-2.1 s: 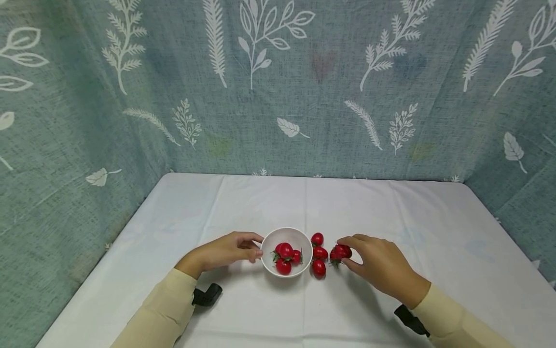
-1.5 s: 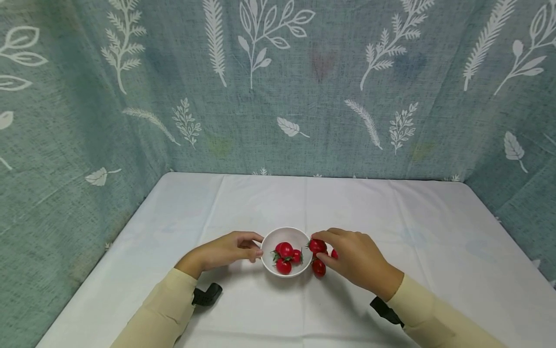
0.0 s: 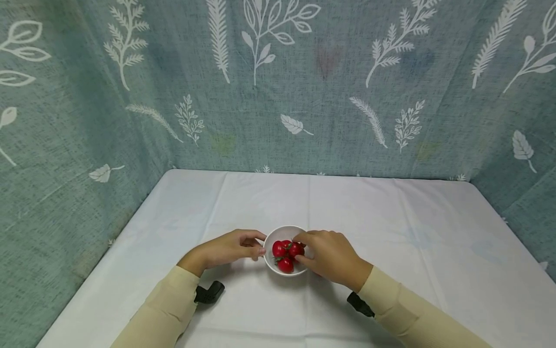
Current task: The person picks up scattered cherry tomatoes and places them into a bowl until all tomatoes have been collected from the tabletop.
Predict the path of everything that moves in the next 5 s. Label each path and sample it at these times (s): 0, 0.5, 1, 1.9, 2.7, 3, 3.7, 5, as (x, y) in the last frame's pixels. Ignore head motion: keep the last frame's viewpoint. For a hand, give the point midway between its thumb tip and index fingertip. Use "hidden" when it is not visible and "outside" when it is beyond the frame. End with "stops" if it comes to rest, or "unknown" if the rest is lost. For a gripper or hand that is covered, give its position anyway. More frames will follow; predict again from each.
right hand: (284, 251) (281, 254) (282, 253) (315, 254) (326, 254) (326, 254) (327, 255) (321, 249)

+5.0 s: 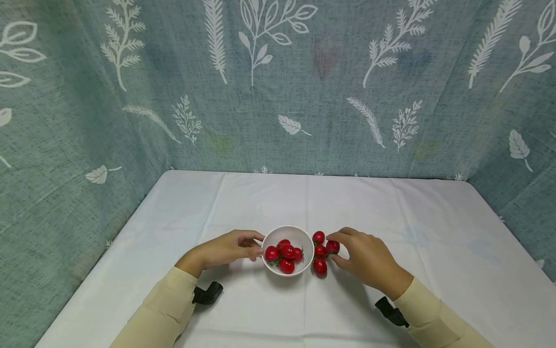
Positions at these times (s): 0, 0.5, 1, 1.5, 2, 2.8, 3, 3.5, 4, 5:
red cherry tomato: (333, 247) (324, 244) (310, 246) (303, 246) (301, 249) (299, 256) (299, 256) (298, 258) stops
right hand: (319, 249) (310, 246) (296, 248) (290, 250) (288, 253) (286, 259) (285, 259) (285, 259) (295, 247) (310, 240)

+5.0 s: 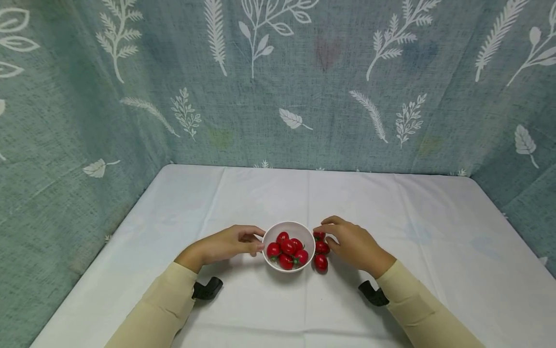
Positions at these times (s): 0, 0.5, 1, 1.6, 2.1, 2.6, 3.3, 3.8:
red cherry tomato: (320, 234) (327, 235) (329, 236) (329, 234) (326, 228) (320, 226) (311, 233) (305, 240)
right hand: (311, 236) (313, 238) (315, 238) (315, 236) (312, 231) (307, 228) (297, 234) (292, 240)

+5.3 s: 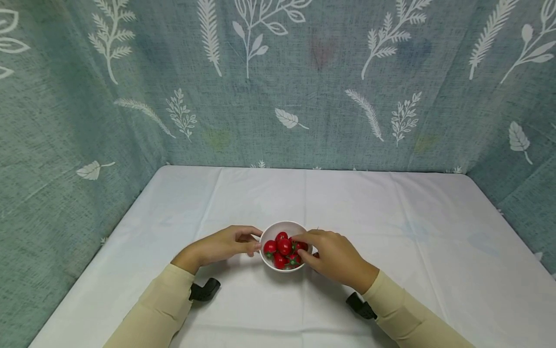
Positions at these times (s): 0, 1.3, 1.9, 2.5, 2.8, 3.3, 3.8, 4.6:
right hand: (285, 246) (296, 234) (303, 232) (307, 237) (308, 239) (309, 241) (309, 241) (305, 235)

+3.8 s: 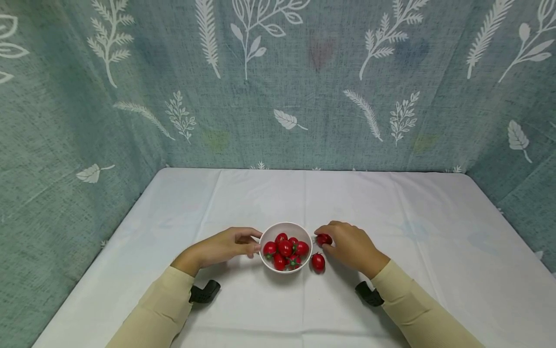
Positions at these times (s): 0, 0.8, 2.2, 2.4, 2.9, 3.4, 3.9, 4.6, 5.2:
red cherry tomato: (323, 240) (320, 234) (302, 241) (300, 245) (298, 250) (299, 250) (297, 258) stops
right hand: (308, 241) (305, 235) (286, 241) (285, 245) (283, 251) (285, 251) (296, 247) (304, 255) (305, 261)

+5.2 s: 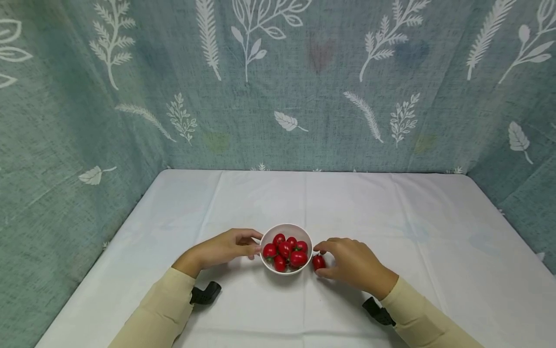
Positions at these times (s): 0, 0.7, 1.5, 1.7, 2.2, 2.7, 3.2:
red cherry tomato: (319, 262) (320, 262) (325, 249) (324, 244) (311, 239) (293, 235) (289, 236)
right hand: (306, 262) (307, 264) (313, 251) (310, 246) (298, 239) (282, 236) (278, 237)

